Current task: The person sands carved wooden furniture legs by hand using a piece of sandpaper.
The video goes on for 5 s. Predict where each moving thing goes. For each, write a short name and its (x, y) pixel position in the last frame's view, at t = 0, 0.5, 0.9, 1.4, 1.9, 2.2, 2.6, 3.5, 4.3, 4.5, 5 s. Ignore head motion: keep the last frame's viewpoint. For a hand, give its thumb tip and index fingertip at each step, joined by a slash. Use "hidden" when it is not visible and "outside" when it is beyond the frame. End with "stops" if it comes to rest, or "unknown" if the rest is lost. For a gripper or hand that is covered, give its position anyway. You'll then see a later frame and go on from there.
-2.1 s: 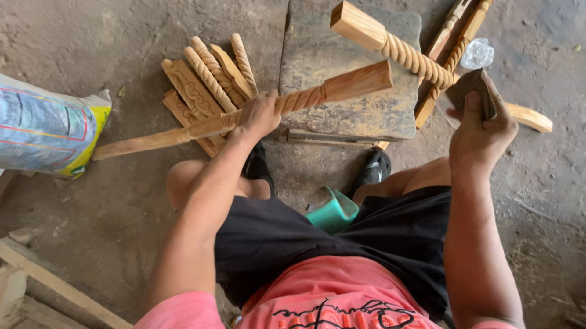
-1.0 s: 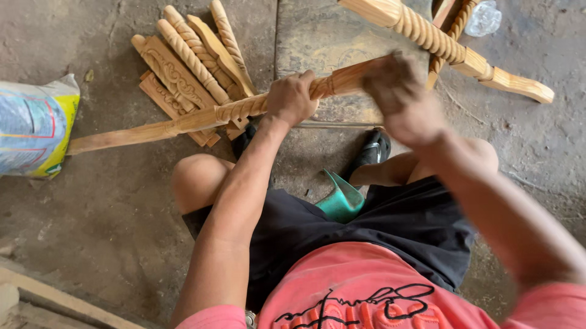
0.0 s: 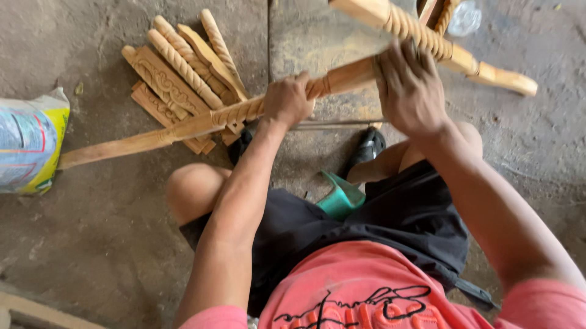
carved wooden leg with spiral twist: (229, 115) (226, 114) (224, 115) (225, 114) (227, 117) (229, 123) (233, 124) (229, 123) (109, 77) (129, 98) (143, 123)
folded piece of sandpaper: (396, 57) (397, 70) (375, 61) (322, 63) (332, 75) (447, 51) (322, 88) (345, 81) (355, 76) (344, 80) (311, 96)
left hand: (311, 85)/(306, 89) (315, 82)/(305, 85) (313, 83)/(302, 88) (313, 83)/(301, 88) (309, 86)/(302, 91) (305, 111)/(313, 104) (301, 117)/(305, 113) (300, 113)/(305, 105) (128, 74)/(112, 65) (144, 84)/(135, 75) (161, 101)/(153, 92)
right hand: (380, 71)/(384, 53) (390, 92)/(389, 69) (363, 84)/(359, 68) (316, 88)/(307, 75) (326, 81)/(320, 82) (444, 69)/(442, 53) (337, 103)/(321, 89) (334, 109)/(325, 90) (356, 94)/(356, 76) (349, 97)/(345, 80) (318, 105)/(311, 94)

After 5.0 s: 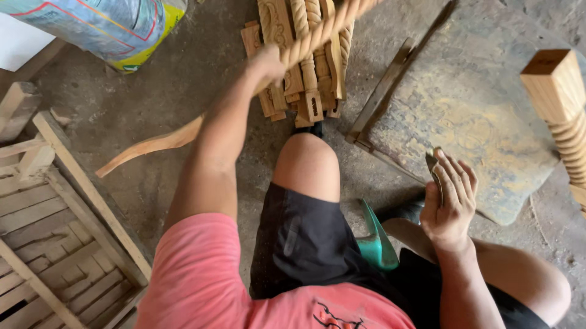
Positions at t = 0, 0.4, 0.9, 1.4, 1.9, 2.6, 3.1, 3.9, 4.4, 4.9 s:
carved wooden leg with spiral twist: (252, 82) (252, 98) (228, 108) stops
carved wooden leg with spiral twist: (570, 142) (570, 142) (570, 142) (570, 142) (537, 194) (506, 196) (496, 204) (501, 194) (499, 206) (503, 200)
folded piece of sandpaper: (433, 167) (411, 165) (452, 175) (424, 208) (541, 229) (541, 211) (428, 149) (482, 186) (464, 182) (432, 155)
left hand: (276, 66)/(274, 53) (283, 100)/(275, 73) (263, 183)/(254, 164) (252, 192)/(245, 177) (445, 109)/(452, 58) (421, 139)/(422, 106) (397, 154)/(411, 136) (401, 162)/(409, 141) stops
right hand: (435, 180)/(435, 166) (412, 177)/(414, 161) (453, 193)/(453, 174) (424, 207)/(426, 194) (535, 237)/(534, 229) (525, 221)/(540, 208) (411, 183)/(424, 159) (447, 192)/(464, 177) (453, 189)/(456, 173) (426, 179)/(436, 160)

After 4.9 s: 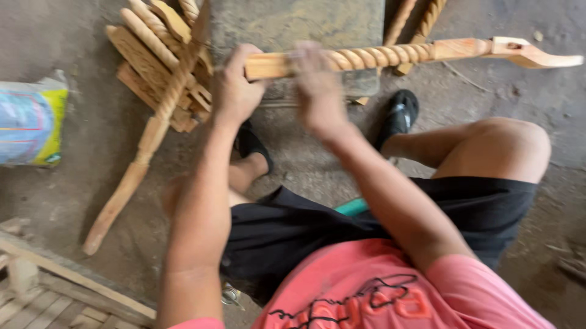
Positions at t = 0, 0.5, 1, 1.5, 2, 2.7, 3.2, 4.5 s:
carved wooden leg with spiral twist: (412, 54) (430, 38) (434, 37) (431, 45) (432, 46) (418, 52) (423, 54) (456, 72)
folded piece of sandpaper: (300, 58) (461, 41) (430, 34) (282, 48) (293, 42) (326, 44) (287, 46) (399, 44)
left hand: (270, 78)/(255, 57) (271, 53)/(259, 43) (261, 43)/(256, 41) (254, 40)/(253, 47) (258, 38)/(258, 43) (254, 28)/(249, 42) (255, 30)/(267, 38) outside
right hand: (315, 80)/(304, 59) (446, 42)/(443, 41) (440, 40)/(435, 35) (307, 67)/(300, 56) (299, 70)/(295, 48) (340, 60)/(333, 38) (320, 69)/(300, 44) (403, 46)/(400, 34)

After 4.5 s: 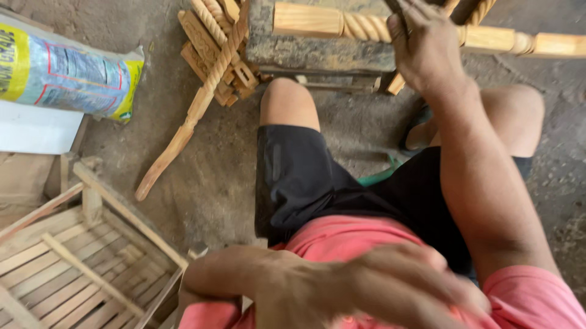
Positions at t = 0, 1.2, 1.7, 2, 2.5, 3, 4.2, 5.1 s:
carved wooden leg with spiral twist: (453, 36) (436, 36) (453, 37) (451, 33) (453, 29) (467, 25) (449, 55) (442, 51)
folded piece of sandpaper: (397, 11) (407, 34) (393, 21) (398, 21) (405, 20) (427, 17) (484, 56) (486, 46)
left hand: outside (281, 162)/(279, 137) (266, 318)/(328, 232) (285, 312)/(343, 263) outside (344, 277)/(399, 217) (413, 69)/(403, 42) (402, 71)/(401, 42)
right hand: (399, 12)/(399, 2) (399, 31)/(400, 34) (391, 29)/(393, 15) (394, 27)/(396, 13) (402, 27)/(403, 23) (415, 17)/(419, 16) (466, 61)/(470, 51) (475, 57)/(477, 39)

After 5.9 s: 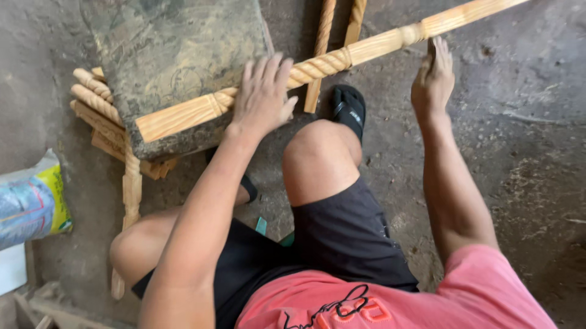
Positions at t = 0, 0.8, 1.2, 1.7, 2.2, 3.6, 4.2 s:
carved wooden leg with spiral twist: (334, 62) (227, 75) (174, 126) (189, 106) (138, 147) (223, 110) (223, 117)
folded piece of sandpaper: (431, 53) (467, 40) outside (212, 133) (192, 141) outside (242, 82)
left hand: (294, 100)/(287, 57) (213, 97)/(218, 87) (181, 154)/(154, 142) (210, 138)/(169, 107) (193, 166)/(197, 135) (249, 104)/(225, 91) (247, 101)/(226, 93)
right hand: (425, 53)/(424, 40) (470, 43)/(456, 51) (325, 11)/outside (216, 148)/(209, 132) (190, 140)/(190, 134) (280, 13)/outside (255, 87)/(239, 72)

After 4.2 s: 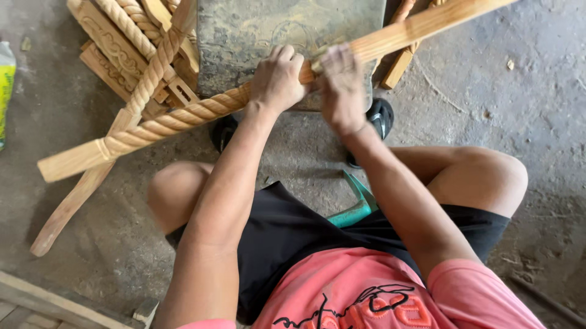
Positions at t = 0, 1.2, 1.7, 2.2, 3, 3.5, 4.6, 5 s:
carved wooden leg with spiral twist: (284, 82) (286, 65) (277, 59) (279, 79) (270, 74) (274, 71) (264, 69) (263, 70)
folded piece of sandpaper: (328, 59) (342, 94) (236, 71) (291, 71) (269, 72) (237, 80) (221, 79) (218, 78)
left hand: (312, 79)/(295, 62) (321, 102)/(313, 68) (240, 86)/(241, 88) (286, 80)/(288, 66) (281, 88)/(285, 84) (249, 91)/(253, 78) (254, 87)/(253, 68) (240, 85)/(237, 68)
right hand: (336, 70)/(334, 49) (346, 87)/(349, 84) (295, 90)/(295, 52) (305, 89)/(316, 50) (310, 85)/(321, 51) (309, 86)/(320, 52) (306, 83)/(320, 54) (305, 80)/(320, 51)

